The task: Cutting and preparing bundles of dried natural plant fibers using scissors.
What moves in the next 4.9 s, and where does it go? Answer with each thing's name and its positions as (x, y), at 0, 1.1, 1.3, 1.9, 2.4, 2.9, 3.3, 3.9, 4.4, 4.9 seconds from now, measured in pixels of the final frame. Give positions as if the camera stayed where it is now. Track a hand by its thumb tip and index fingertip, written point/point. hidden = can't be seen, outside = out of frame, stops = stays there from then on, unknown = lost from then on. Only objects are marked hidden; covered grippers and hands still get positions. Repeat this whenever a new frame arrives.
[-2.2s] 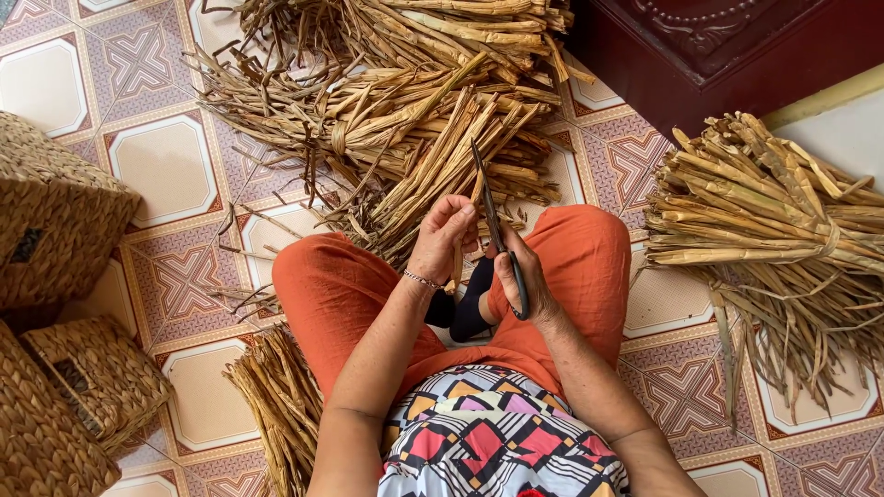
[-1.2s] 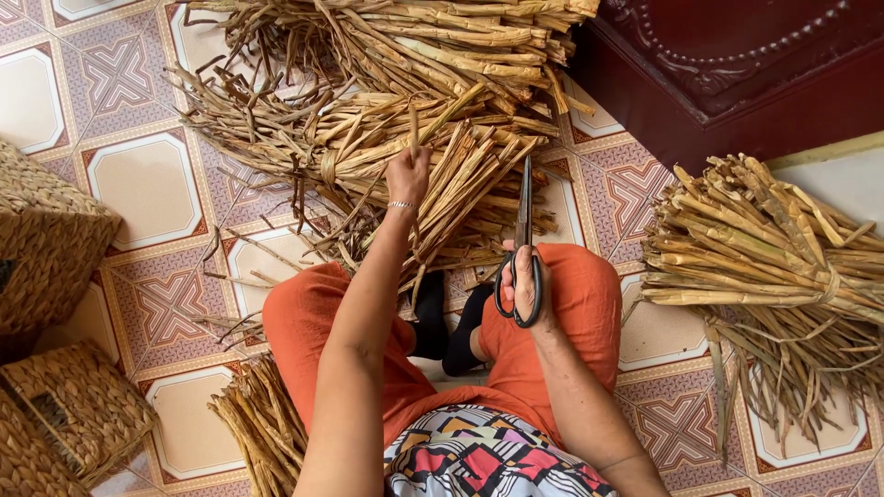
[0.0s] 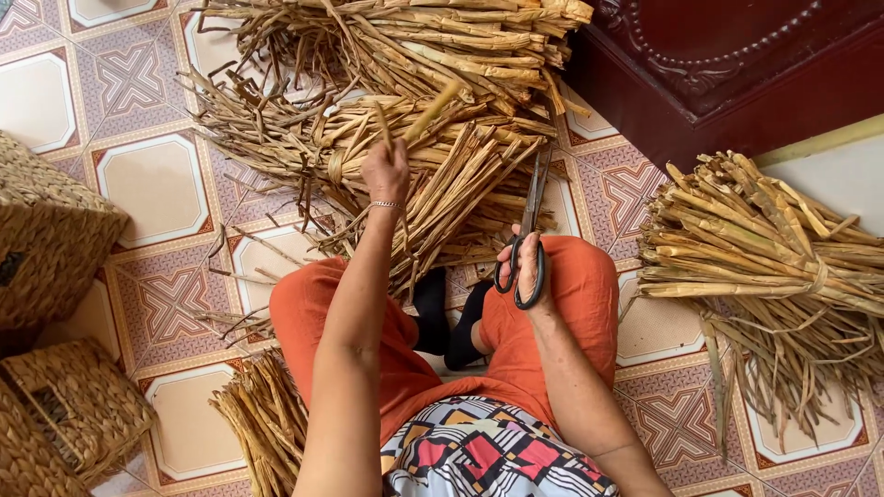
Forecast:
black-handled scissors: (526, 237) (519, 269) (517, 270) (513, 269) (542, 258) (538, 259) (516, 271) (504, 283) (498, 279) (519, 255)
handful of dried stalks: (388, 159) (463, 245) (469, 252) (473, 253) (420, 222) (455, 221) (455, 248) (460, 261) (457, 265) (402, 240)
long yellow-green dried stalk: (425, 119) (473, 161) stops
left hand: (405, 141)/(400, 147) (479, 233)/(485, 231) (484, 241)/(490, 239) (486, 240)/(491, 239) (427, 186)/(424, 192) (471, 196)/(458, 188) (469, 218)/(465, 216) (479, 248)/(477, 239) (476, 250)/(473, 246) (407, 205)/(402, 205)
right hand: (533, 234)/(513, 224) (522, 278)/(510, 246) (518, 280)/(509, 250) (509, 279)/(506, 272) (547, 257)/(525, 252) (541, 258)/(522, 253) (514, 277)/(510, 256) (501, 290)/(496, 264) (491, 286)/(490, 275) (521, 254)/(503, 254)

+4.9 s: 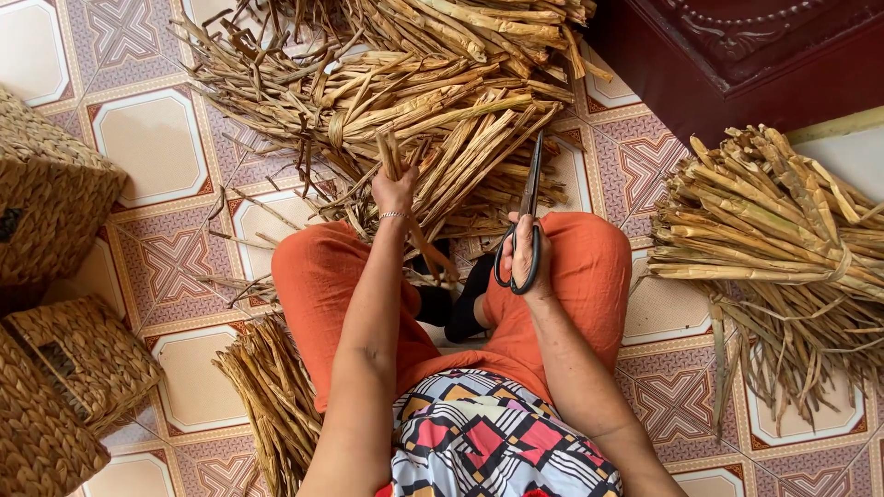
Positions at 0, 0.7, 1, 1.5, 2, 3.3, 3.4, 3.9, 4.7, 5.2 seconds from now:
black-handled scissors: (525, 221) (504, 223) (498, 227) (497, 230) (497, 230) (515, 208) (512, 208) (513, 220) (506, 226) (514, 217)
handful of dried stalks: (406, 204) (432, 207) (451, 226) (453, 230) (452, 229) (443, 200) (440, 205) (447, 232) (462, 228) (423, 211)
left hand: (413, 168)/(408, 168) (446, 176)/(435, 170) (470, 194)/(469, 194) (474, 202)/(470, 200) (471, 198)/(471, 201) (462, 173)/(456, 164) (458, 182)/(454, 174) (472, 211)/(468, 199) (482, 192)/(478, 185) (427, 164)/(426, 158)
right hand: (528, 219)/(509, 220) (499, 222)/(493, 219) (494, 231)/(487, 226) (490, 238)/(492, 241) (501, 232)/(483, 232) (517, 205)/(502, 205) (515, 206)/(502, 205) (512, 223)/(505, 208) (498, 232)/(502, 225) (511, 204)/(501, 217)

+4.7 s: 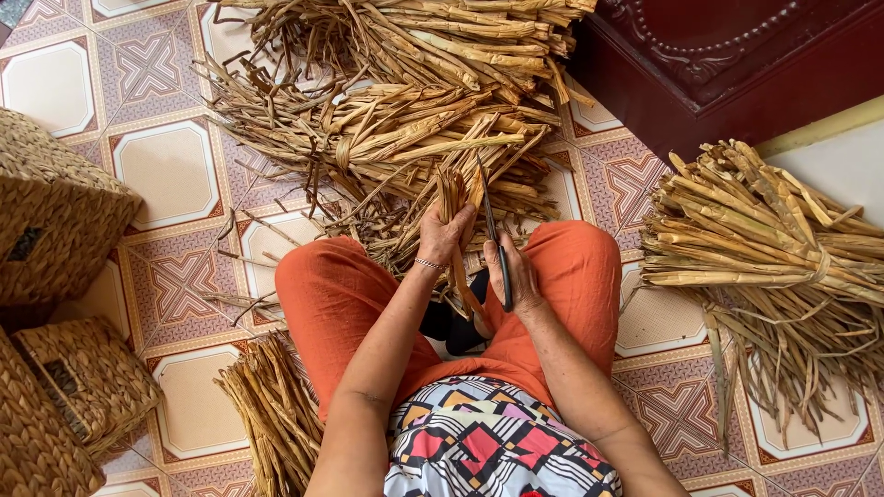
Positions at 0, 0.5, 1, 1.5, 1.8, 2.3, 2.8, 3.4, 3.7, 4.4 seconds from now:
black-handled scissors: (496, 237) (504, 230) (507, 150) (500, 200) (482, 214) (484, 227) (487, 227) (522, 214) (518, 215) (494, 221)
handful of dried stalks: (454, 242) (419, 228) (440, 209) (437, 208) (435, 221) (442, 230) (443, 227) (457, 205) (467, 201) (452, 218)
long yellow-green dried stalk: (468, 144) (468, 144) (442, 108) (459, 116) stops
left hand: (472, 207)/(469, 202) (421, 184)/(421, 179) (453, 179)/(441, 168) (452, 175)/(449, 171) (455, 190)/(454, 187) (459, 206)/(461, 201) (463, 203)/(464, 197) (471, 171)/(463, 165) (476, 171)/(465, 158) (475, 186)/(470, 181)
right hand: (489, 242)/(493, 238) (500, 216)/(492, 231) (496, 138)/(501, 171) (506, 190)/(495, 195) (483, 214)/(476, 213) (485, 231)/(478, 230) (485, 231)/(481, 227) (531, 207)/(506, 213) (520, 210)/(504, 215) (494, 221)/(489, 230)

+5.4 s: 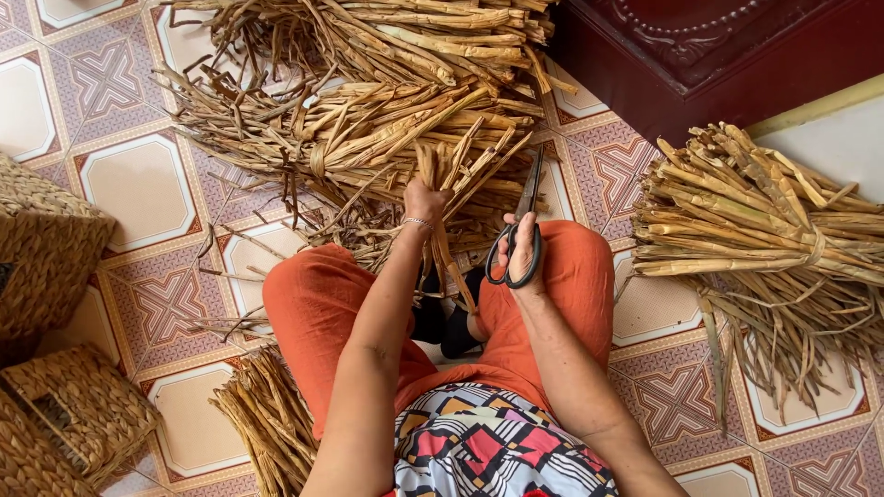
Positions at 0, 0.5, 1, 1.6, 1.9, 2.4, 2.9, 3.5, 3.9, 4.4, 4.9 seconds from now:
black-handled scissors: (522, 224) (513, 223) (477, 233) (481, 243) (479, 243) (503, 231) (516, 224) (496, 220) (488, 225) (477, 232) (508, 216)
handful of dried stalks: (435, 218) (447, 211) (430, 222) (435, 232) (438, 234) (423, 225) (440, 204) (433, 198) (430, 226) (441, 230) (425, 211)
left hand: (450, 188)/(444, 174) (461, 181)/(452, 169) (446, 194)/(441, 183) (447, 203)/(445, 199) (454, 210)/(453, 206) (433, 196)/(433, 195) (443, 175)/(436, 176) (443, 174)/(439, 165) (448, 203)/(447, 195) (461, 213)/(461, 208) (436, 185)/(430, 182)
right hand: (533, 215)/(504, 218) (518, 219)/(497, 221) (473, 246)/(478, 221) (483, 248)/(473, 229) (475, 250)/(478, 227) (498, 233)/(486, 231) (525, 218)/(499, 218) (498, 217)/(485, 219) (489, 229)/(485, 231) (473, 239)/(477, 238) (507, 214)/(489, 217)

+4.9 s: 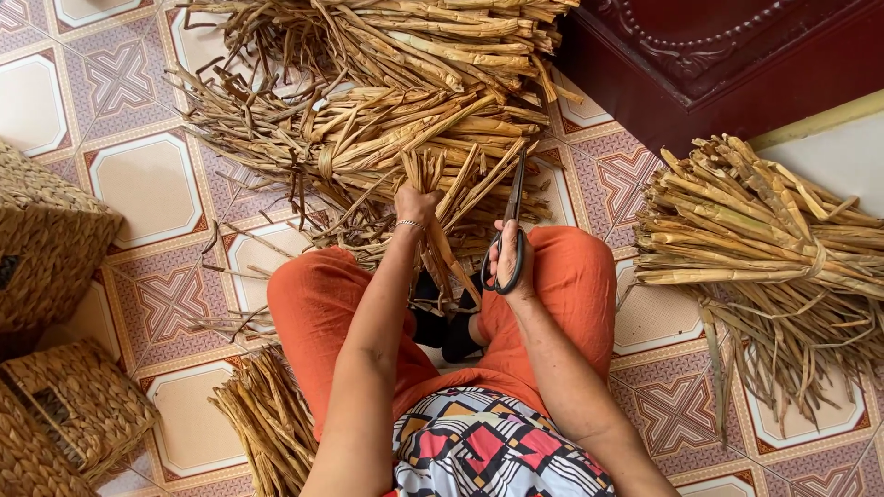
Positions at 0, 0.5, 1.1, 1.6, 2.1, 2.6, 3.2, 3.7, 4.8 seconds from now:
black-handled scissors: (511, 226) (504, 226) (477, 236) (477, 234) (485, 234) (495, 224) (510, 223) (472, 256) (471, 272)
handful of dried stalks: (430, 218) (445, 210) (433, 231) (434, 228) (450, 222) (444, 234) (430, 236) (430, 233) (418, 259)
left hand: (441, 193)/(435, 190) (449, 186)/(444, 181) (449, 207)/(448, 204) (449, 206)/(449, 203) (470, 206)/(469, 197) (461, 214)/(458, 210) (448, 217)/(446, 215) (446, 216)/(442, 206) (433, 239)/(428, 229)
right hand: (510, 224)/(493, 227) (504, 222)/(491, 227) (474, 238)/(468, 237) (473, 236)/(474, 245) (489, 230)/(472, 242) (496, 221)/(478, 227) (489, 221)/(504, 210) (457, 273)/(467, 242) (470, 280)/(462, 260)

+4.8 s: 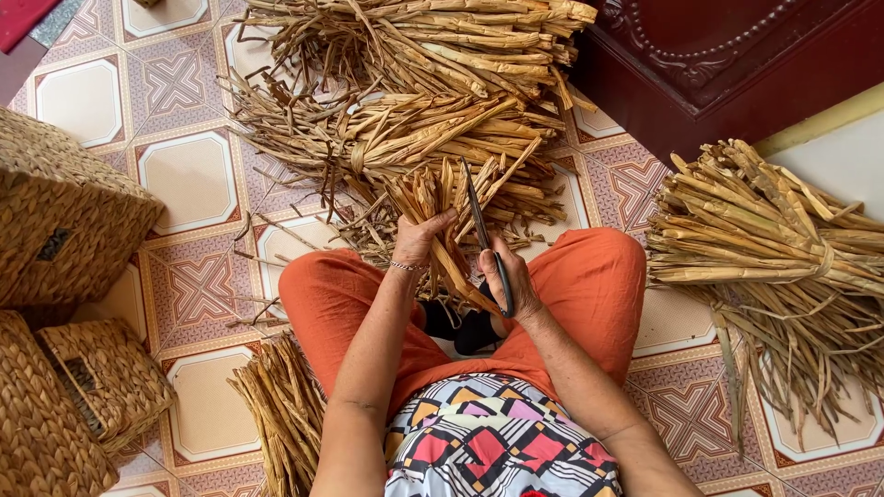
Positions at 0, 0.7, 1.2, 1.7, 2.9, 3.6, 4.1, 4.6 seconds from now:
black-handled scissors: (486, 243) (529, 216) (524, 201) (498, 246) (482, 244) (514, 222) (505, 215) (499, 232)
handful of dried stalks: (437, 232) (423, 222) (431, 219) (441, 215) (446, 227) (413, 231) (415, 232) (440, 219)
left hand: (451, 212)/(447, 205) (441, 210)/(436, 206) (448, 205)/(445, 201) (456, 194)/(451, 192) (461, 215)/(459, 211) (432, 214)/(424, 210) (422, 209)/(422, 203) (453, 197)/(449, 193)
right hand: (485, 247)/(477, 235) (531, 196)/(514, 217) (519, 188)/(512, 207) (497, 250)/(493, 242) (476, 253)/(482, 239) (516, 208)/(503, 228) (497, 208)/(501, 232) (501, 235)/(488, 235)

